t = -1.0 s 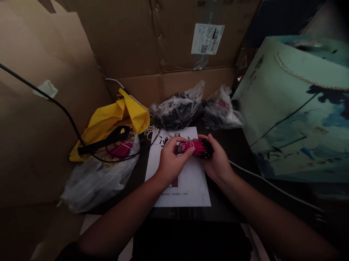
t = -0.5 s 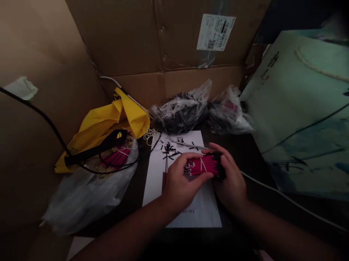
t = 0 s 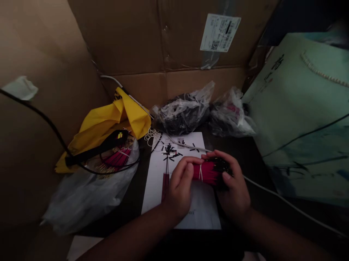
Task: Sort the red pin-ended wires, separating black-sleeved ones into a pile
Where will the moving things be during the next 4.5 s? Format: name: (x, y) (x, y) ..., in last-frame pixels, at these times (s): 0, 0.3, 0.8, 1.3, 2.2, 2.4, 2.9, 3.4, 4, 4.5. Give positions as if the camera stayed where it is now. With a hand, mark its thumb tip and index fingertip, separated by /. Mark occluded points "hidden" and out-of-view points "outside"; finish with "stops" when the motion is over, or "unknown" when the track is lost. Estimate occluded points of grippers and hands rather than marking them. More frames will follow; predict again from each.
red wire bundle with black sleeves: (209, 173) (205, 171) (201, 170) (192, 170) (191, 169) (191, 169) (190, 170) (192, 167) (195, 162) (175, 162)
left hand: (191, 165)/(201, 163) (195, 167)/(199, 160) (194, 171)/(198, 168) (192, 180)/(194, 168) (181, 171)/(191, 164) (182, 172)/(188, 166) (184, 173)/(183, 173) (186, 175)/(182, 163) (175, 163)/(184, 158) (166, 151)/(176, 165)
right hand: (223, 172)/(217, 154) (222, 165)/(217, 147) (206, 177)/(203, 176) (213, 174)/(209, 177) (212, 167)/(209, 172) (209, 166)/(209, 170) (196, 168)/(198, 171) (201, 181)/(195, 153) (209, 179)/(214, 138) (200, 167)/(160, 131)

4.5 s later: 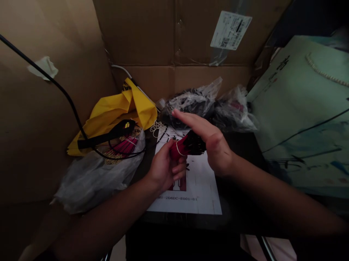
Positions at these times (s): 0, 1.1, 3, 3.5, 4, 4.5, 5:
red wire bundle with black sleeves: (187, 146) (198, 155) (188, 152) (184, 156) (187, 163) (187, 154) (192, 155)
left hand: (175, 139)/(184, 152) (196, 175)/(210, 174) (173, 140)/(193, 154) (168, 137)/(183, 150) (183, 144)/(186, 158) (175, 142)/(193, 150) (187, 156)/(202, 165)
right hand: (219, 141)/(177, 114) (208, 117)/(185, 135) (213, 154)/(195, 129) (204, 170)/(194, 132) (187, 127)/(166, 124) (197, 170)/(200, 136) (195, 166)/(198, 137)

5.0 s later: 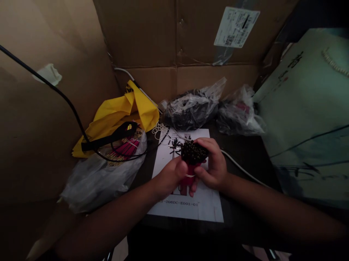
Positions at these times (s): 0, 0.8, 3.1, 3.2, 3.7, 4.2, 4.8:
red wire bundle with black sleeves: (191, 161) (188, 168) (177, 156) (178, 156) (182, 156) (186, 156) (192, 158)
left hand: (186, 162)/(202, 170) (198, 193)/(198, 195) (192, 172)/(185, 172) (194, 173)/(189, 171) unknown
right hand: (195, 172)/(198, 142) (205, 184)/(200, 148) (206, 175)/(198, 146) (205, 175)/(198, 146) (203, 172)/(198, 148) (198, 175)/(207, 145) (212, 145)/(195, 129)

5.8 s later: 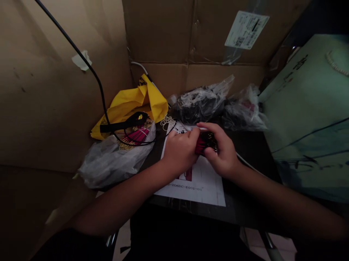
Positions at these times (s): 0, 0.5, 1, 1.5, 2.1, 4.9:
red wire bundle with black sleeves: (203, 143) (230, 144) (254, 123) (233, 119) (259, 110) (242, 124)
left hand: (198, 145)/(199, 135) (223, 140)/(221, 138) (205, 130)/(208, 127) (200, 134)/(199, 140) (202, 141)/(196, 148) (149, 152)/(142, 159)
right hand: (205, 150)/(200, 124) (246, 134)/(238, 132) (268, 109)/(264, 108) (233, 114)/(238, 115) (253, 108)/(260, 106) (141, 136)/(131, 134)

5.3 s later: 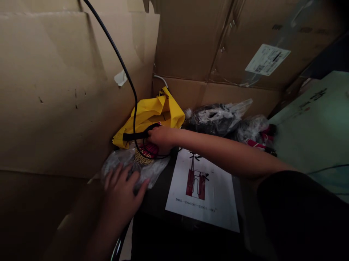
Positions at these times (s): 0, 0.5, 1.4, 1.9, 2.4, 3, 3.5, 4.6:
red wire bundle with bare gold pins: (149, 149) (146, 152) (170, 125) (194, 111) (245, 142) (255, 165) (253, 165) (233, 169)
left hand: (145, 180)/(139, 179) (145, 179)/(140, 179) (143, 178)/(138, 176) (152, 158)/(153, 154) (148, 144)/(149, 145) (155, 139)/(153, 142) (209, 182)/(200, 174) (236, 188)/(227, 146)
right hand: (160, 152)/(152, 143) (155, 150)/(150, 147) (177, 126)/(177, 119) (192, 123)/(197, 117) (225, 153)/(229, 145) (238, 171)/(242, 177) (237, 172)/(241, 175) (225, 179)/(224, 173)

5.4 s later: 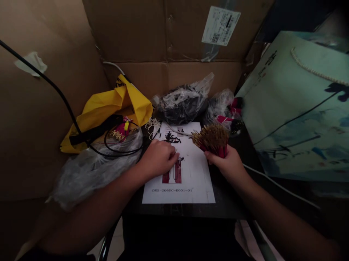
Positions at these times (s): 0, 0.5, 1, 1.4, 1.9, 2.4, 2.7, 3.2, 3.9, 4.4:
red wire bundle with bare gold pins: (213, 141) (274, 130) (283, 127) (280, 127) (273, 130) (218, 143) (205, 150) (200, 148) (147, 110) (137, 109)
left hand: (178, 153)/(170, 159) (194, 151)/(187, 151) (227, 134)/(225, 138) (224, 138)/(224, 139) (209, 148)/(205, 152) (169, 156)/(170, 158) (192, 168)/(186, 135) (212, 153)/(219, 154) (158, 104)/(154, 106) (145, 99)/(141, 102)
right hand: (204, 151)/(207, 146) (248, 136)/(253, 141) (253, 132)/(258, 136) (251, 133)/(255, 137) (247, 137)/(252, 136) (210, 152)/(212, 157) (202, 160)/(200, 167) (198, 160)/(193, 167) (160, 122)/(164, 120) (154, 119)/(150, 120)

